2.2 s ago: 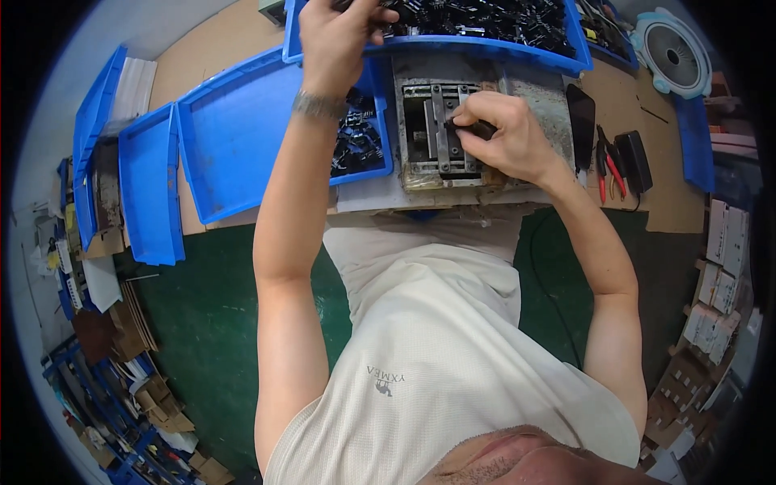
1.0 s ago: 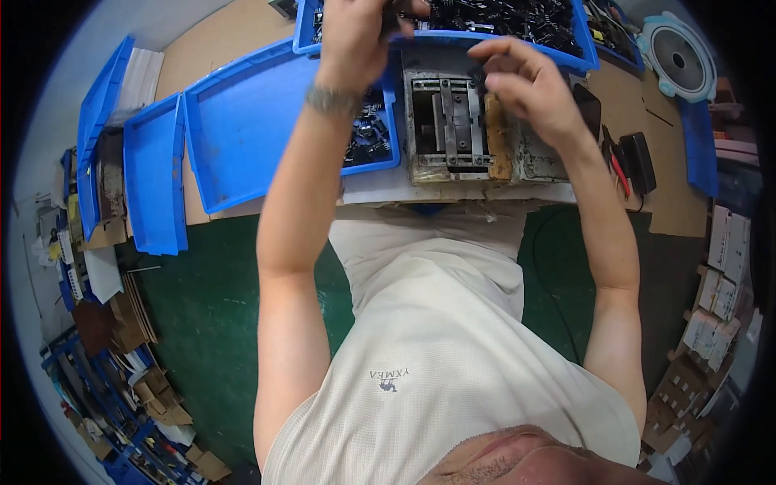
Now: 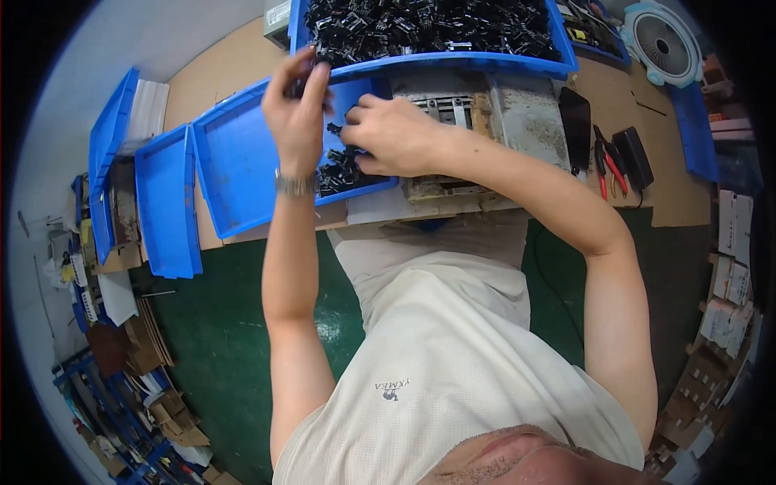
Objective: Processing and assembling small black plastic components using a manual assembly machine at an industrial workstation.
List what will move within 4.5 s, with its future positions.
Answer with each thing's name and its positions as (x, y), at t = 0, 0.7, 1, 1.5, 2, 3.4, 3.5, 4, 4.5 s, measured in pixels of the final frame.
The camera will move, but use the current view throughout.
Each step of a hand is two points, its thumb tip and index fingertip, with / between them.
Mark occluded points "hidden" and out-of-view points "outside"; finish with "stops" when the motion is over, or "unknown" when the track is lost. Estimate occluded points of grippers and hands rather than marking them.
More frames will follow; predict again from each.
small black plastic component: (309, 67) (436, 125) (449, 138) hidden hidden hidden hidden hidden hidden
small black plastic component: hidden hidden (489, 92) (459, 128) (464, 141) hidden hidden hidden hidden
small black plastic component: hidden hidden hidden hidden hidden hidden (442, 54) (430, 79) (437, 126)
left hand: (331, 69)/(327, 55) (446, 132)/(444, 115) (449, 144)/(452, 135) (346, 33)/(341, 19) (331, 25)/(323, 18) (437, 80)/(428, 63) (446, 72)/(434, 55) (417, 79)/(418, 75) (444, 130)/(446, 118)
right hand: (368, 144)/(363, 130) (472, 30)/(461, 16) (498, 95)/(479, 73) (464, 130)/(465, 115) (463, 141)/(462, 134) (477, 35)/(462, 14) (461, 50)/(445, 24) (476, 3)/outside (539, 2)/outside

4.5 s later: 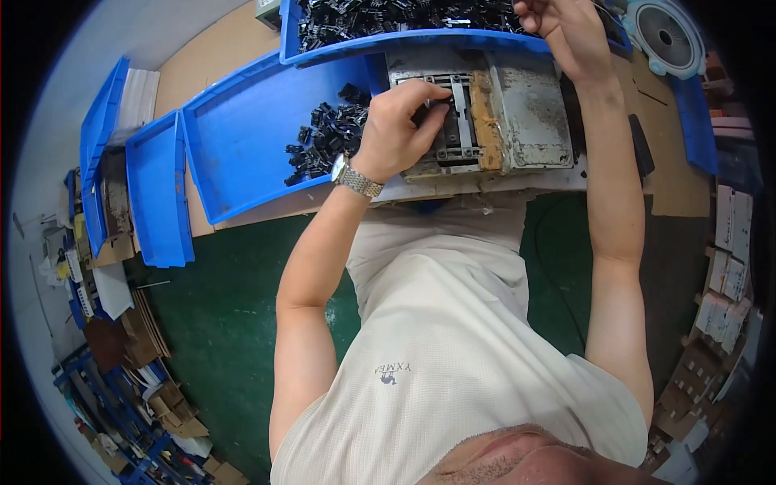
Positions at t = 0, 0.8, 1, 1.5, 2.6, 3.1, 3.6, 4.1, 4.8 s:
small black plastic component: hidden (316, 108) (301, 106) (293, 111) (405, 94) (426, 103) (429, 101) hidden hidden
slim black hand tool: (597, 134) (597, 134) (597, 134) (597, 134) (603, 126) (497, 116) (479, 110) (616, 118) hidden
left hand: (442, 108)/(444, 96) (335, 96)/(331, 87) (303, 107)/(298, 100) (292, 114)/(284, 105) (403, 103)/(404, 77) (427, 114)/(427, 84) (434, 113)/(433, 88) outside outside
right hand: outside (465, 116)/(458, 105) (466, 118)/(460, 106) (462, 112)/(458, 101) (605, 131)/(612, 116) (515, 119)/(491, 85) (492, 116)/(465, 82) (608, 117)/(614, 113) outside

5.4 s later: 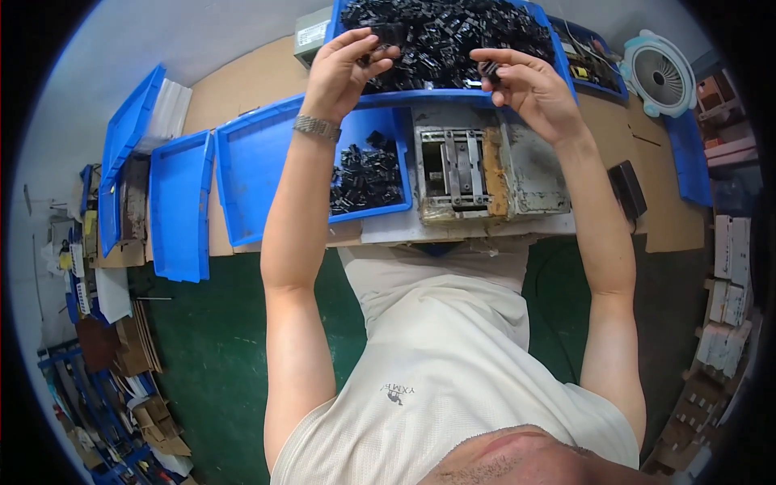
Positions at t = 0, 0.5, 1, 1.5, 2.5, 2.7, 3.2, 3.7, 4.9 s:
small black plastic component: (386, 36) (402, 130) (411, 147) (424, 156) (427, 147) (435, 142) (453, 167) hidden hidden
small black plastic component: (489, 70) (464, 146) (478, 164) hidden hidden hidden hidden hidden hidden
small black plastic component: hidden hidden hidden (439, 157) (476, 163) (477, 167) hidden hidden hidden
left hand: (368, 37)/(374, 33) (376, 124)/(397, 122) (388, 143)/(409, 141) (417, 159)/(424, 155) (431, 155)/(428, 130) (439, 153)/(432, 126) (458, 169)/(463, 159) (428, 59)/(427, 54) (460, 165)/(461, 154)
right hand: (499, 68)/(473, 52) (472, 151)/(462, 139) (478, 160)/(472, 152) (441, 161)/(441, 153) (473, 165)/(471, 152) (473, 166)/(472, 155) (501, 43)/(517, 44) (535, 59)/(518, 50) (491, 17)/(484, 19)

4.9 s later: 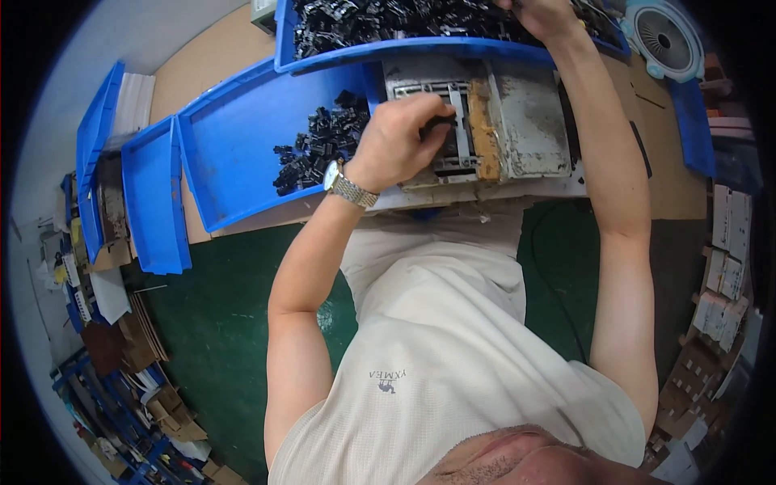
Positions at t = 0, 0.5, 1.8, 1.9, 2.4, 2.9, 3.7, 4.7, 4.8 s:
small black plastic component: (439, 121) (392, 64) hidden hidden hidden hidden hidden hidden hidden
small black plastic component: hidden hidden (278, 116) (277, 115) (438, 129) hidden hidden hidden hidden
small black plastic component: hidden hidden hidden hidden hidden (451, 106) (484, 67) (493, 84) (492, 81)
left hand: (444, 128)/(445, 116) (400, 37)/(400, 30) (285, 124)/(278, 105) (289, 123)/(279, 102) (443, 133)/(451, 119) (347, 16)/(351, 5) outside (443, 119)/(440, 105) (444, 125)/(445, 115)
right hand: outside outside (342, 144)/(330, 131) (354, 105)/(348, 88) outside (456, 115)/(452, 98) (485, 59)/(467, 53) (496, 91)/(479, 86) (492, 94)/(481, 85)

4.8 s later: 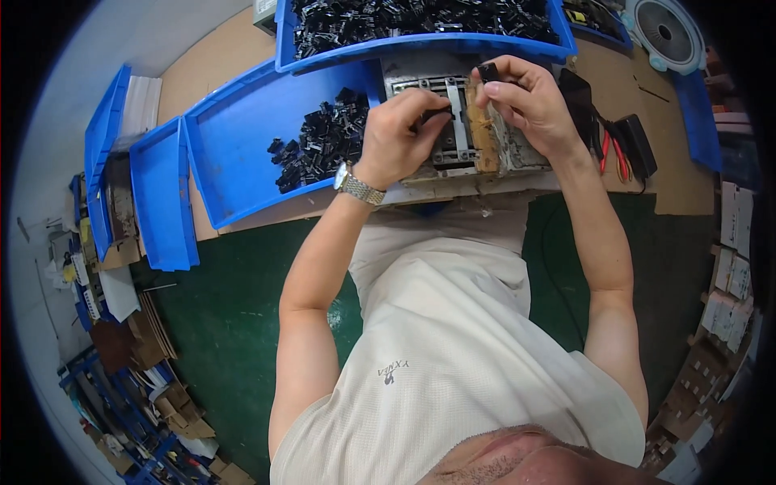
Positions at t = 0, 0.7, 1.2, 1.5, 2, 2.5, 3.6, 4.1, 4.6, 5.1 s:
small black plastic component: (489, 73) (491, 84) (466, 82) (460, 102) (480, 103) (337, 137) hidden hidden hidden hidden
small black plastic component: hidden hidden (314, 25) (405, 80) hidden hidden (435, 122) hidden hidden hidden
small black plastic component: hidden hidden hidden hidden hidden hidden outside (456, 107) hidden hidden
left hand: (444, 118)/(443, 108) outside/(323, 10) outside (390, 79)/(401, 71) (308, 110)/(309, 102) (277, 132)/(276, 125) (446, 127)/(450, 116) outside outside (402, 63)/(393, 54)
right hand: (488, 85)/(478, 77) (495, 64)/(478, 66) (478, 80)/(472, 73) (461, 109)/(464, 95) (472, 107)/(463, 99) (345, 147)/(324, 133) outside (459, 112)/(457, 97) (466, 86)/(456, 69) (436, 68)/(441, 66)

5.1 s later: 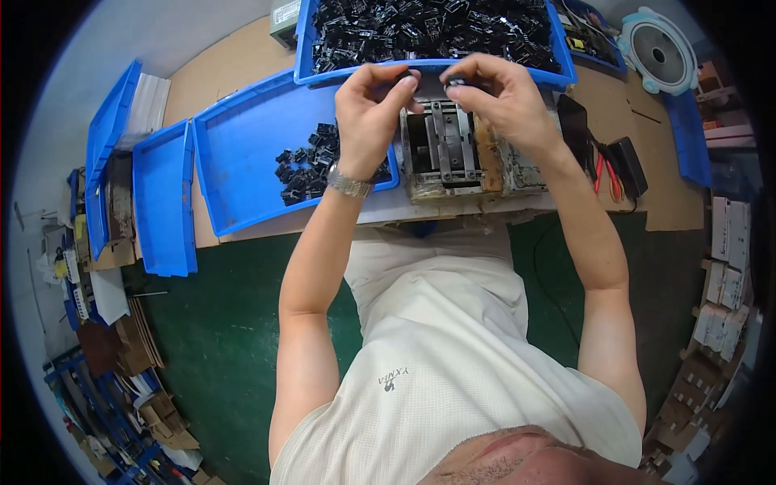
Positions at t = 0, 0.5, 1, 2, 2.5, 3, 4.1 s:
small black plastic component: (406, 76) (441, 120) (448, 146) hidden hidden hidden hidden
small black plastic component: (458, 82) (502, 108) (507, 110) (464, 129) hidden hidden hidden
small black plastic component: hidden hidden hidden (360, 21) (444, 131) (449, 142) hidden
left hand: (418, 83)/(409, 74) (455, 132)/(452, 104) (460, 146)/(457, 135) (371, 10)/outside (451, 138)/(455, 124) (452, 140)/(456, 129) (325, 130)/(316, 115)
right hand: (450, 90)/(454, 88) (503, 94)/(485, 85) (518, 88)/(507, 94) (471, 125)/(468, 112) outside (475, 39)/(474, 28) (371, 112)/(371, 97)

